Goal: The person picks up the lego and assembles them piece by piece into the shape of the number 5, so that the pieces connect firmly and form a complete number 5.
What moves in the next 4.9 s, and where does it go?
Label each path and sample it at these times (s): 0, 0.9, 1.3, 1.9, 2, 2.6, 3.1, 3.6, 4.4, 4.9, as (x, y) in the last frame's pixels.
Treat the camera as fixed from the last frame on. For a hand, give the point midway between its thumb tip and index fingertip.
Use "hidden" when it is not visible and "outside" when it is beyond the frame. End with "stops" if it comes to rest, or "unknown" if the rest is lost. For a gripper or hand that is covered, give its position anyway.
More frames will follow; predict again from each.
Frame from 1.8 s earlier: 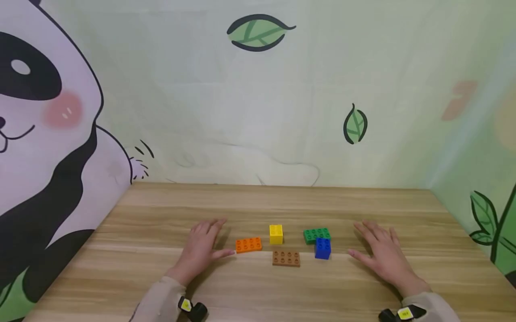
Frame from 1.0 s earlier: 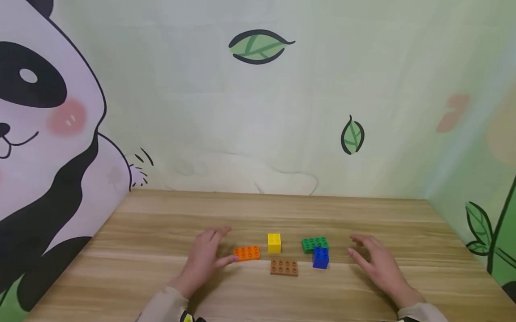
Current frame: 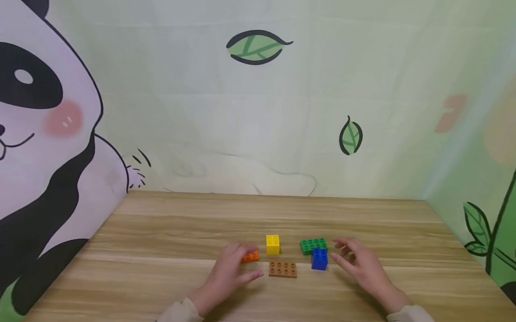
blue square lego brick: (319, 259) (319, 259) (319, 259) (320, 259) (320, 259) (320, 259) (321, 259) (318, 257) (303, 257) (295, 260)
left hand: (258, 253) (271, 261) stops
right hand: (323, 241) (318, 245) (317, 247) (314, 249) (314, 249) (314, 250) (316, 250) (313, 247) (298, 248) (291, 250)

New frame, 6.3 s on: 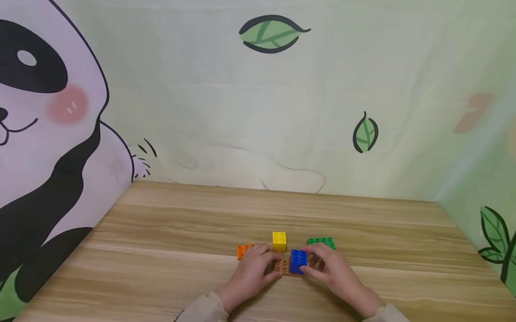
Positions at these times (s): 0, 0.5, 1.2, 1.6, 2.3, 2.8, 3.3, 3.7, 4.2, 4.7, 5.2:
left hand: (277, 258) (277, 257) (277, 257) (277, 256) (278, 258) (278, 256) (274, 249) (272, 246) (261, 243) (253, 242) (248, 245)

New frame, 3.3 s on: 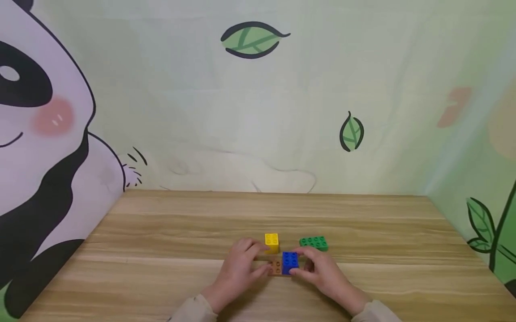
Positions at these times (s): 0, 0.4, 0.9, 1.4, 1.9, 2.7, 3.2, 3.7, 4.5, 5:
flat orange lego plate: (236, 253) (236, 253) (236, 253) (236, 253) (243, 254) (243, 254) (245, 250) (250, 251) (265, 251) (274, 251)
left hand: (267, 251) (265, 248) (254, 246) (246, 245) (241, 248) (241, 248) (242, 245) (248, 245) (260, 244) (270, 243)

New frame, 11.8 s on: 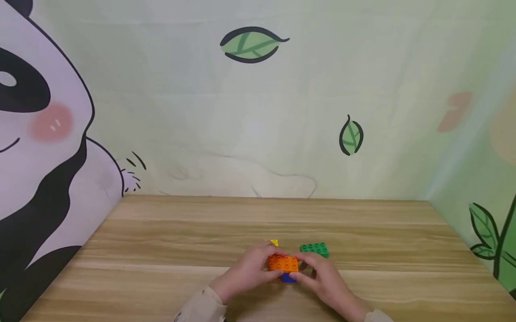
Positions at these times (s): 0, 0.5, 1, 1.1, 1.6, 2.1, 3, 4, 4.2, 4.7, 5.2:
left hand: (280, 256) (279, 255) (276, 255) (275, 256) (271, 258) stops
right hand: (285, 257) (285, 257) (285, 257) (284, 257) (285, 256) (289, 237) (267, 239) (266, 240) (266, 240) (267, 239) (269, 233)

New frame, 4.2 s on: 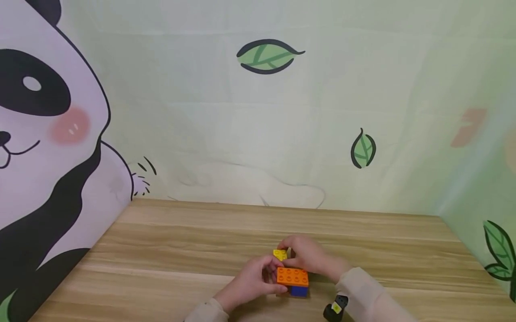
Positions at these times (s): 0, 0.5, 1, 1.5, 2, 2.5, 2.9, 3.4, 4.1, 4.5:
yellow square lego brick: (280, 256) (282, 254) (285, 251) (287, 249) (287, 262) (288, 269) stops
right hand: (274, 249) (275, 248) (278, 242) (280, 240) (281, 252) (280, 258) stops

